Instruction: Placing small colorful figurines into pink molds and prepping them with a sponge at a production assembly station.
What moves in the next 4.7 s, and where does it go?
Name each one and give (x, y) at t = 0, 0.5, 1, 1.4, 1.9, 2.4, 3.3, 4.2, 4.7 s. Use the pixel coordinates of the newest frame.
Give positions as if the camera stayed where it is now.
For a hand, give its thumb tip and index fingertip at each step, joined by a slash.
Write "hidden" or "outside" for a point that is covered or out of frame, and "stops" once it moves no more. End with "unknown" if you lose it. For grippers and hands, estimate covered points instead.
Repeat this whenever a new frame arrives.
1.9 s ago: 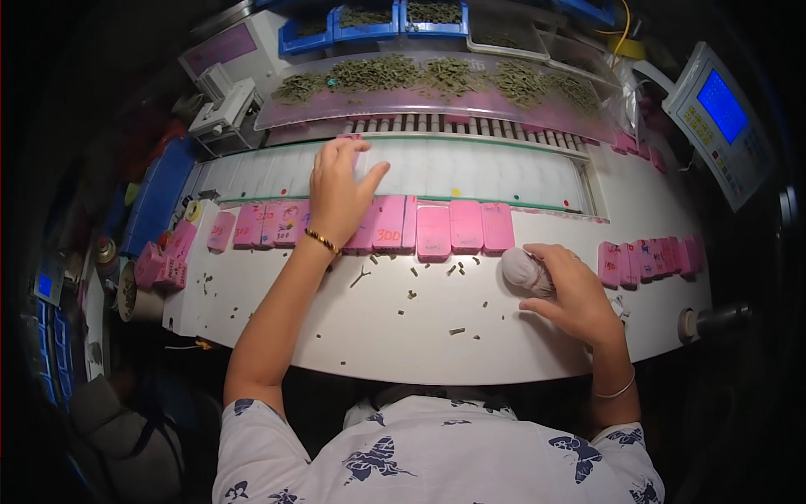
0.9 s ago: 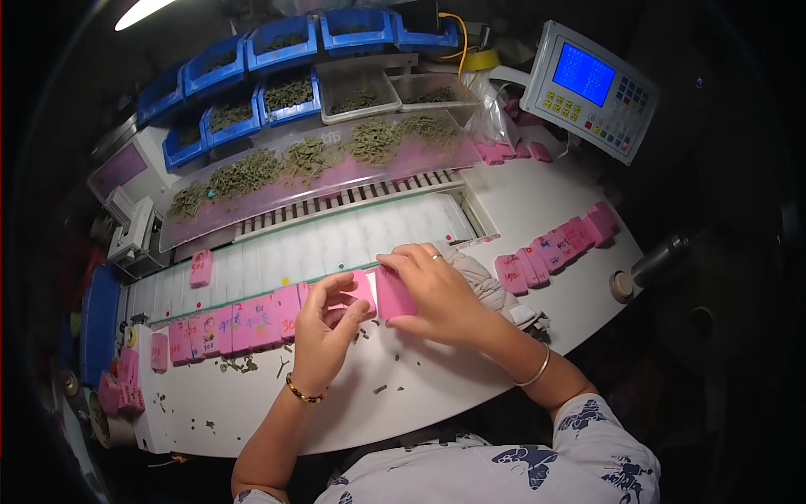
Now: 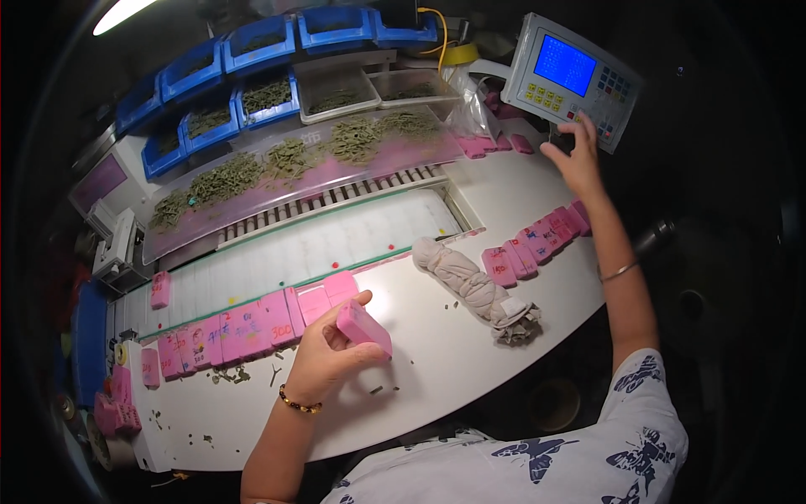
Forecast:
plain pink mold: (364, 329) (359, 328) (350, 312) (358, 319) (355, 302) (356, 349) (347, 359) (323, 338) (366, 365)
small branched green wax casting: hidden hidden hidden hidden (369, 294) (356, 312) (330, 347) (361, 290) (363, 311)
left hand: (383, 350)/(366, 298) (372, 347)/(362, 298) (374, 335)/(343, 269) (373, 345)/(354, 278) (367, 326)/(332, 292) (335, 312)/(346, 313) (307, 300)/(318, 295) (285, 291)/(301, 300) (363, 317)/(360, 308)
right hand: (545, 146)/(563, 126) (563, 135)/(572, 126) (383, 330)/(369, 275) (371, 340)/(351, 295) (383, 293)/(370, 263) (360, 336)/(338, 314) (343, 351)/(338, 339) (374, 275)/(371, 271) (371, 299)/(369, 298)

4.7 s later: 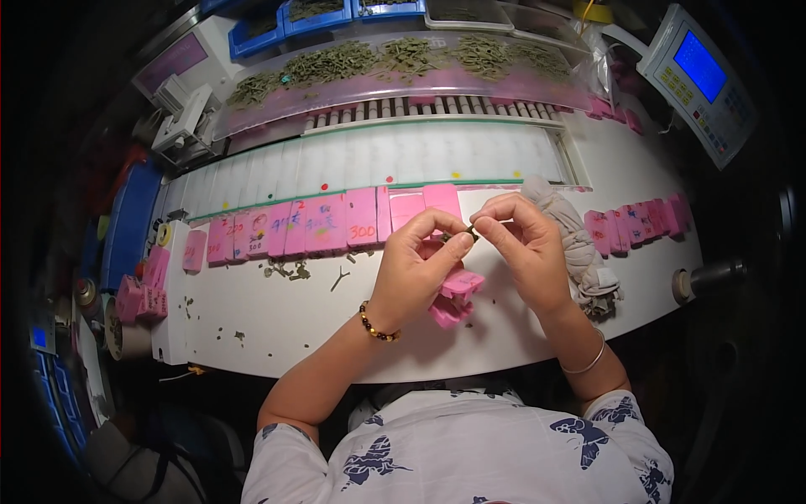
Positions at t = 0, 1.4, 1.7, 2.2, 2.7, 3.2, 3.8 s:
plain pink mold: (453, 292) (446, 277) (449, 290) (444, 291) (456, 256) (452, 229) (456, 247)
rolled grey cloth dabber: (576, 249) (576, 249) (576, 249) (576, 249) (576, 249) (576, 249) (570, 218)
small branched green wax casting: (467, 232) (475, 215) (479, 213) outside hidden hidden hidden
left hand: (467, 239)/(464, 228) (459, 243)/(447, 198) (470, 250)/(460, 214) (464, 240)/(462, 226) (448, 195)/(471, 209) (430, 174)/(482, 195) (444, 193)/(485, 218)
right hand: (484, 221)/(481, 219) (496, 207)/(496, 215) (501, 207)/(500, 212) (519, 10)/(517, 9) (467, 294)/(451, 270) (478, 299)/(455, 277) (577, 225)/(556, 178)

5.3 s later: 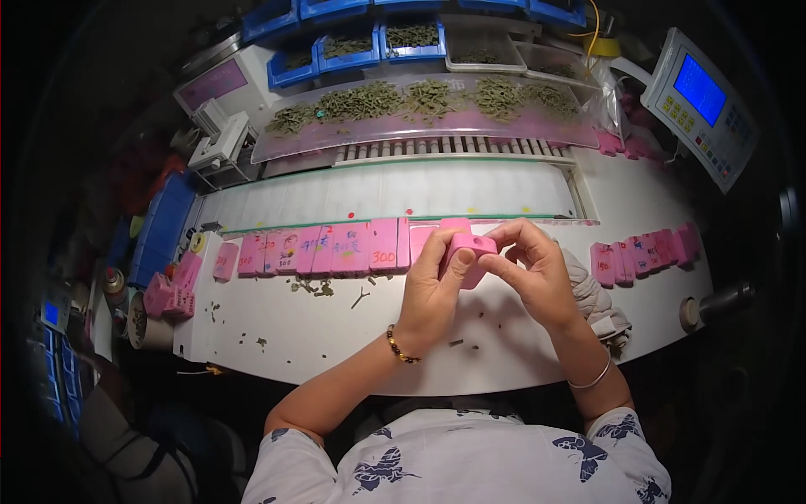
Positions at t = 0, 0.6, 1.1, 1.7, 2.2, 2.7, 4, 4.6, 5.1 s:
plain pink mold: (470, 255) (381, 237) (371, 239) (358, 243) stops
rolled grey cloth dabber: (592, 296) (579, 285) (576, 291) (576, 291) (576, 291) (576, 291) (562, 327) (561, 317) (444, 364)
row of small pink molds: (627, 146) (627, 146) (627, 146) (605, 149) (597, 147) (642, 202) (643, 213) stops
row of pink molds with handwritten numbers: (636, 257) (636, 257) (636, 257) (636, 257) (636, 257) (636, 257) (617, 260) (591, 269) (498, 303)
thick pink mold with yellow dot: (688, 242) (688, 242) (688, 242) (688, 242) (688, 242) (688, 242) (670, 252) (656, 258) (610, 289)
left hand: (462, 245)/(465, 234) (397, 251)/(368, 233) (468, 218)/(453, 193) (578, 158)/(568, 131) (575, 154)/(573, 129) (619, 221)/(614, 194) (532, 305)/(562, 277) (522, 329)/(545, 288) (390, 348)/(421, 326)
right hand: (483, 265)/(485, 240) (548, 251)/(545, 226) (637, 190)/(639, 191) (647, 156)/(655, 162) (636, 157)/(646, 149) (670, 198)/(672, 191) (672, 232)/(677, 244) (653, 242)/(660, 246) (606, 284)/(615, 277)

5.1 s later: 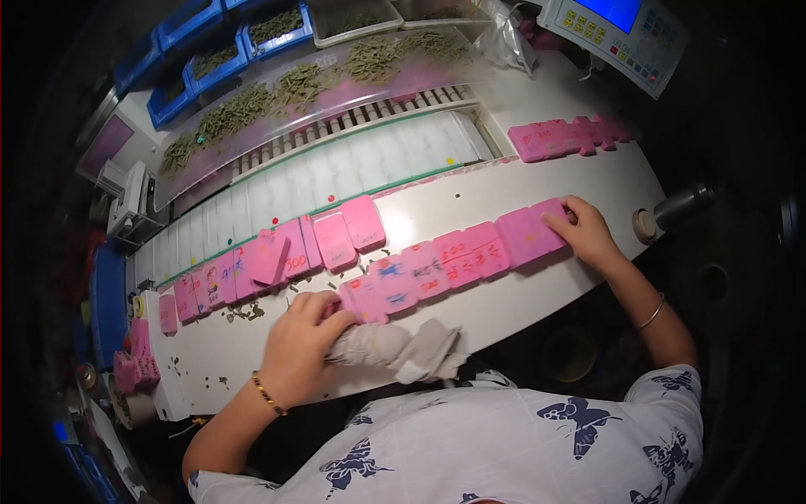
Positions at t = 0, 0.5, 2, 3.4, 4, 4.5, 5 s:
rolled grey cloth dabber: (393, 349) (277, 333) (532, 255) stops
row of pink molds with handwritten numbers: (426, 275) (310, 307) (272, 331) stops
thick pink mold with yellow dot: (549, 226) (406, 283) (427, 282) (417, 281) (412, 323) (363, 350) (375, 298)
left hand: (333, 351)/(352, 321) (230, 341)/(239, 311) (427, 317)/(416, 245) (430, 311)/(418, 238) (481, 298)/(495, 246) (440, 275)/(469, 278) (453, 276)/(453, 299)
right hand: (544, 219)/(553, 209) (447, 270)/(437, 246) (622, 79)/(630, 63) (646, 74)/(641, 56) (507, 273)/(467, 200) (431, 327)/(465, 220) (467, 236)/(460, 180)

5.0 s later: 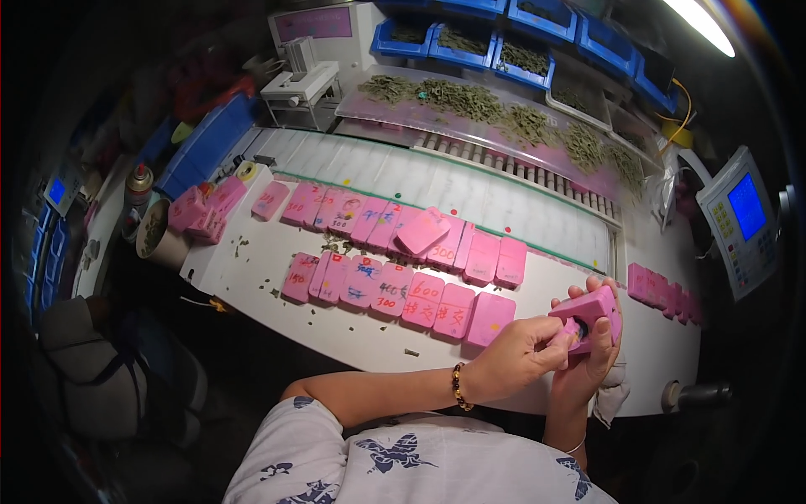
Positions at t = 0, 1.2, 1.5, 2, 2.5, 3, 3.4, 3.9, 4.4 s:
small pink mold with writing: hidden hidden hidden (321, 148) (306, 169) (286, 199) stops
thick pink mold with yellow dot: (588, 320) (586, 306) (593, 314) (583, 305) (574, 303) (547, 313) (538, 293) (515, 305) (511, 312)
green wax ring casting: hidden hidden hidden hidden hidden (548, 320) (534, 276) (526, 268) (545, 293)
left hand: (570, 340)/(554, 358) (353, 138)/(347, 114) (357, 119)/(354, 106) (314, 157)/(303, 144) (338, 222)/(320, 177) (530, 348)/(549, 281) (511, 246)/(545, 253) (507, 234)/(540, 272) (532, 248)/(537, 253)
right hand: (604, 319)/(606, 280) (619, 299)/(595, 275) (622, 311)/(599, 284) (612, 308)/(595, 282) (570, 326)/(594, 274) (537, 348)/(564, 279) (509, 330)/(543, 313) (530, 338)/(550, 315) (542, 317)/(552, 304)

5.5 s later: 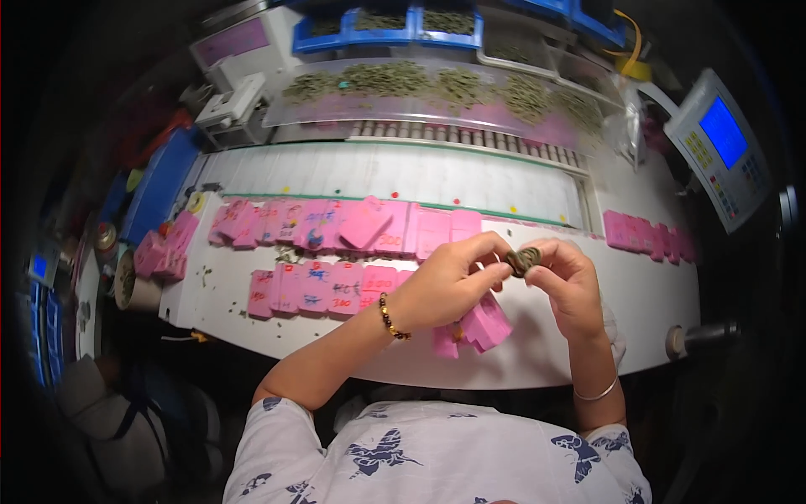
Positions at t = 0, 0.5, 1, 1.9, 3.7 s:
rolled grey cloth dabber: (609, 328) (609, 328) (609, 328) (609, 328) (527, 278)
thick pink mold with yellow dot: (474, 323) (262, 203) (388, 222) (477, 259) (422, 243)
left hand: (506, 265)/(508, 265) (254, 161)/(260, 166) (371, 138)/(386, 136) (454, 190)/(499, 223) (373, 217)/(435, 206)
right hand: (526, 273)/(526, 259) (508, 246)/(493, 241) (474, 304)/(481, 266) (546, 310)/(548, 285) (535, 321)/(518, 295)

